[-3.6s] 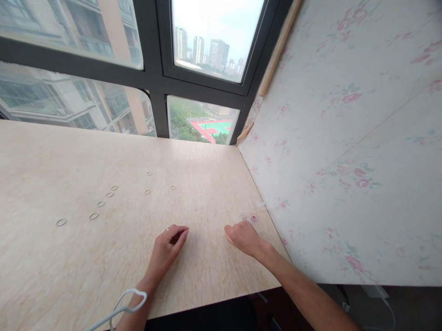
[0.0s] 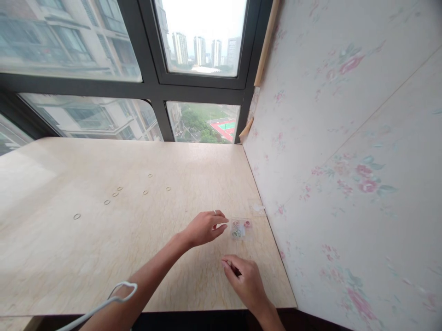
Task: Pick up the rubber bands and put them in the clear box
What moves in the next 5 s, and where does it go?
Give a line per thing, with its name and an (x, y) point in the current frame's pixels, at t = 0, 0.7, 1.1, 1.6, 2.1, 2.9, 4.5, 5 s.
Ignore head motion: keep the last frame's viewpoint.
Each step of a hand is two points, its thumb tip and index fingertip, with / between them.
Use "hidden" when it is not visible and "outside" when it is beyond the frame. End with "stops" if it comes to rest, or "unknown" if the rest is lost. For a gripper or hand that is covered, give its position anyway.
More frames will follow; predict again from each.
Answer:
green rubber band: (107, 202) (107, 202) (107, 202) (109, 207) (152, 206) (238, 229) hidden hidden
left hand: (225, 227)/(230, 226) (159, 235)/(163, 239) (153, 239)/(147, 244) (158, 235)/(154, 243) (156, 234)/(155, 239) (156, 230)/(159, 235) (71, 218)/(73, 221) (83, 217)/(83, 219)
right hand: (225, 263)/(221, 263) (156, 231)/(158, 235) (103, 207)/(106, 204) (108, 211)/(112, 211) (145, 211)/(148, 212) (240, 232)/(240, 234) unknown

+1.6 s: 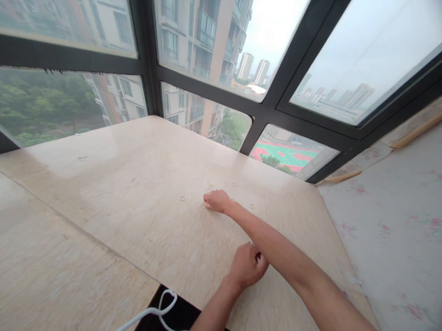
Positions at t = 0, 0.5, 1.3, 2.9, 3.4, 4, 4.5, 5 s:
green rubber band: (204, 199) (258, 223) (352, 299) hidden hidden hidden hidden hidden
dark green rubber band: (182, 198) (182, 198) (182, 198) (186, 198) (197, 202) (298, 226) (350, 295) (347, 298)
left hand: (263, 257)/(261, 264) (260, 255)/(260, 259) (263, 251)/(262, 256) (186, 198)/(185, 201) (198, 203)/(196, 204) (303, 226)/(295, 228) (346, 292)/(346, 296) (339, 286)/(339, 292)
right hand: (207, 203)/(207, 204) (256, 226)/(255, 227) (362, 307)/(353, 306) unknown

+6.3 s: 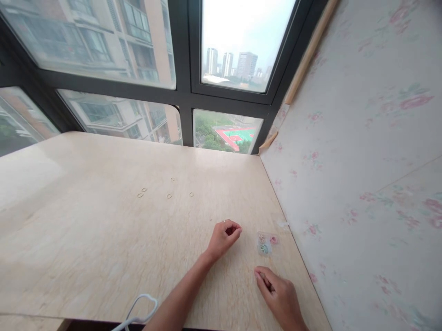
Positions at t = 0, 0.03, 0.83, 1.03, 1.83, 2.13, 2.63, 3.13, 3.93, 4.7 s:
yellow rubber band: (191, 194) (191, 194) (191, 194) (191, 194) (191, 194) (192, 196) (206, 196) (286, 235) (272, 267) (270, 264)
left hand: (239, 230)/(240, 233) (239, 230)/(240, 232) (229, 220)/(229, 225) unknown
right hand: (258, 274)/(255, 274) (258, 275)/(255, 274) (218, 240)/(217, 239) (194, 202)/(194, 202) (188, 194)/(193, 195) (187, 197)/(192, 197) (204, 197)/(205, 198) (284, 236)/(285, 241) (275, 277)/(274, 276) (274, 276)/(272, 274)

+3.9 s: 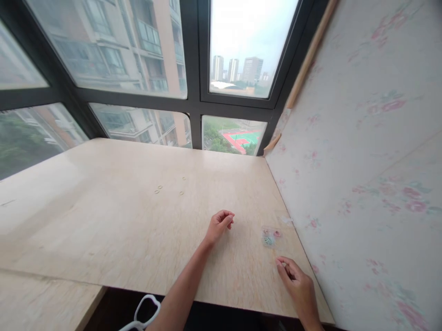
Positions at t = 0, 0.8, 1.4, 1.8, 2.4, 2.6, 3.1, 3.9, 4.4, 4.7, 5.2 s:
yellow rubber band: (182, 193) (181, 193) (199, 196) (260, 220) (275, 232) hidden hidden hidden hidden hidden hidden
yellow rubber band: (184, 179) (184, 179) (184, 179) (184, 179) (184, 179) (184, 179) (184, 179) (184, 179) (189, 183) (200, 190) (238, 206)
left hand: (231, 215)/(233, 217) (180, 196)/(180, 201) (198, 197)/(199, 199) (262, 223)/(261, 225) (273, 234)/(279, 238) (253, 231)/(255, 238) (212, 227)/(215, 229) (208, 231)/(208, 228) (207, 229)/(207, 228) (207, 228)/(207, 228) (209, 222)/(205, 225)
right hand: (277, 264)/(277, 265) (276, 264)/(275, 264) (277, 263)/(274, 264) (279, 261)/(274, 262) (279, 262)/(274, 264) (278, 262)/(274, 265) (256, 246)/(251, 252) (180, 182)/(182, 179) (188, 188)/(189, 184) (197, 193)/(200, 191) (237, 208)/(239, 211)

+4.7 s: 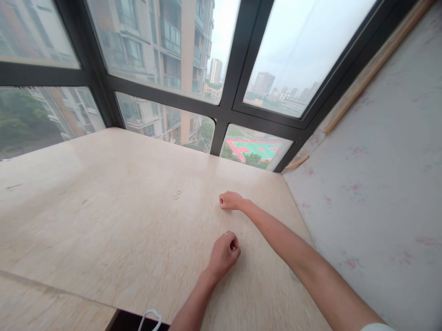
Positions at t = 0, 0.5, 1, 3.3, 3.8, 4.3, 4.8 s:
yellow rubber band: (220, 201) (269, 229) (318, 273) hidden hidden hidden hidden
olive rubber band: (176, 197) (176, 197) (176, 197) (177, 201) (190, 208) (271, 232) (313, 269)
left hand: (233, 249)/(235, 249) (237, 243)/(234, 246) (240, 241)/(233, 244) (177, 209)/(173, 212) (190, 207)/(189, 210) (276, 232)/(272, 235) (315, 272)/(316, 275)
right hand: (219, 205)/(221, 203) (269, 232)/(272, 236) (323, 274)/(321, 280) (319, 308)/(309, 299) (320, 307)/(310, 300) (326, 305)/(313, 299) (330, 306)/(315, 300)

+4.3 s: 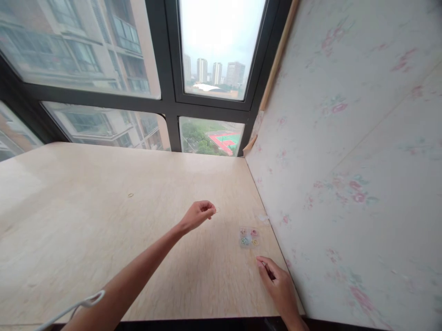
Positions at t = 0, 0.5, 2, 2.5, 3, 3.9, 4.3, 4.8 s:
olive rubber band: (215, 212) (257, 235) hidden hidden hidden hidden hidden hidden
olive rubber band: (131, 195) (131, 195) (131, 195) (129, 202) (149, 201) (211, 212) (258, 238) (257, 240)
left hand: (215, 211)/(214, 214) (255, 237)/(257, 239) (188, 229)/(187, 233) (187, 228)/(188, 224) unknown
right hand: (260, 262)/(256, 261) (263, 261)/(257, 260) (149, 204)/(148, 203) (126, 206)/(130, 201) (145, 205)/(149, 201) (208, 212)/(213, 213) (256, 236)/(259, 239) (258, 240)/(258, 243)

